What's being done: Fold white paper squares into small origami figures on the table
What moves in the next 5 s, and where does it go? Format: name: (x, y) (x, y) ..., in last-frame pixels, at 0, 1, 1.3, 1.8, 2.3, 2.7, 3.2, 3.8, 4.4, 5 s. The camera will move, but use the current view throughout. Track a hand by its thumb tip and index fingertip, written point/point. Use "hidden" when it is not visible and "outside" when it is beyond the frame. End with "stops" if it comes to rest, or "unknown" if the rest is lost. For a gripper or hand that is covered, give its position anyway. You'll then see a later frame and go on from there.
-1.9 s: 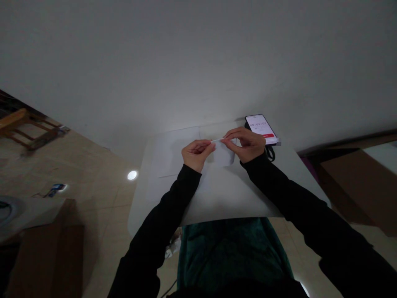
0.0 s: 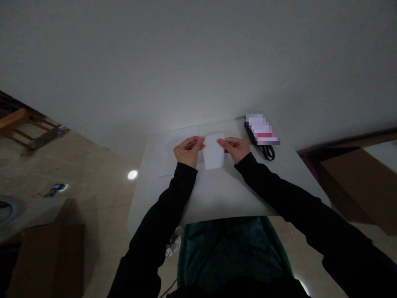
folded white paper: (214, 151) (211, 162) (205, 158) (203, 155) (212, 161) (214, 161) (215, 157) (213, 143) (209, 152) (207, 153)
left hand: (204, 137)/(200, 138) (211, 145)/(206, 156) (204, 142)/(198, 154) (198, 138)/(200, 142) (210, 148)/(208, 146) (211, 148)/(214, 151) (208, 143)/(212, 143) (209, 145)/(206, 140) (204, 141)/(208, 140) (196, 140)/(202, 140)
right hand: (219, 141)/(219, 144) (211, 156)/(216, 161) (210, 156)/(211, 160) (211, 154)/(213, 158) (214, 153)/(215, 156) (216, 152)/(217, 155) (217, 149)/(217, 151) (219, 141)/(222, 142) (217, 147)/(214, 147) (210, 159)/(213, 139)

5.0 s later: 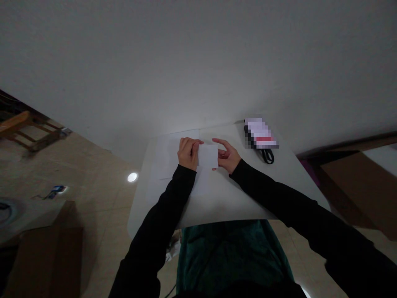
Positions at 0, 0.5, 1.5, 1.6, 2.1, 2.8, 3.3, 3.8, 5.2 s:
folded white paper: (208, 156) (209, 145) (216, 154) stops
left hand: (197, 143)/(203, 144) (212, 147)/(198, 134) (211, 176)/(213, 170) (210, 175)/(214, 170) (212, 178)/(217, 172) (213, 179)/(221, 165) stops
right hand: (210, 161)/(213, 142) (215, 154)/(212, 147) (230, 157)/(225, 160) (229, 157)/(224, 159) (222, 156)/(223, 156) (222, 154)/(225, 155) stops

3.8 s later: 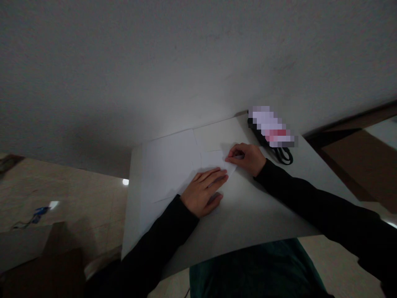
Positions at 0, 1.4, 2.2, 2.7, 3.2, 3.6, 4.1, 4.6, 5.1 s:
left hand: (221, 196)/(230, 179) (222, 196)/(231, 175) (223, 181)/(232, 175) (228, 177)/(229, 176) (227, 178)/(229, 176) (229, 180)/(230, 174) stops

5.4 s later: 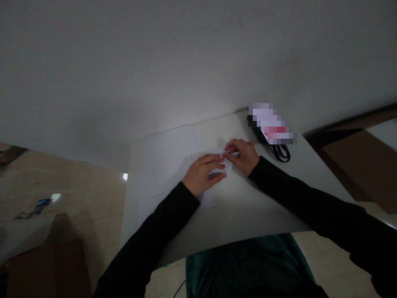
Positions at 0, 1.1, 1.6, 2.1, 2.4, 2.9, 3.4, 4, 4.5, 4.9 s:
left hand: (226, 176)/(226, 170) (226, 177)/(226, 171) (225, 176)/(226, 171) (226, 177)/(226, 171) (226, 177)/(226, 171) (218, 173)/(227, 170) (214, 172)/(227, 170) (215, 174)/(228, 170) (193, 168)/(211, 169) (208, 181)/(214, 177)
right hand: (224, 154)/(226, 151) (235, 176)/(229, 173) (235, 177)/(228, 174) (237, 176)/(228, 172) (241, 169)/(235, 165) (244, 164)/(237, 160) (234, 183)/(226, 179) (237, 175)/(230, 174) (240, 167)/(233, 165) (239, 171)/(227, 167)

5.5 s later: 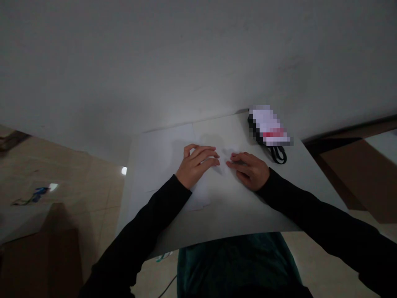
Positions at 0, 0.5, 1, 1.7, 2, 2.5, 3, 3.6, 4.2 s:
left hand: (214, 162)/(217, 165) (214, 163)/(209, 163) (214, 160)/(209, 161) (217, 159)/(209, 159) (217, 158)/(209, 159) (212, 174)/(210, 171) (220, 184)/(215, 179) (220, 175)/(215, 180) (219, 177)/(221, 176)
right hand: (238, 169)/(226, 166) (231, 174)/(219, 172) (232, 176)/(220, 172) (231, 176)/(218, 171) (232, 175)/(219, 171) (226, 172)/(225, 148) (232, 181)/(228, 180) (224, 163)/(228, 165) (222, 157)/(225, 159)

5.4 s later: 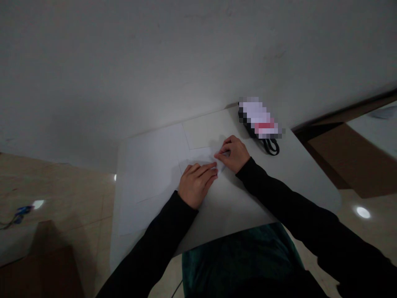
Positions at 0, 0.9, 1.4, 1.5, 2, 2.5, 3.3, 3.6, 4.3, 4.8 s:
left hand: (217, 177)/(219, 173) (208, 172)/(220, 172) (205, 172)/(218, 171) (204, 173)/(219, 172) (204, 174)/(219, 170) (202, 174)/(219, 172) (203, 175)/(219, 171) (217, 176)/(218, 172) stops
right hand: (215, 154)/(218, 156) (215, 156)/(219, 156) (228, 166)/(220, 165) (231, 176)/(218, 172) (230, 177)/(217, 173) (226, 182)/(215, 175) (237, 179)/(224, 177) (232, 181)/(220, 179) (228, 179)/(218, 179) (229, 179)/(218, 178)

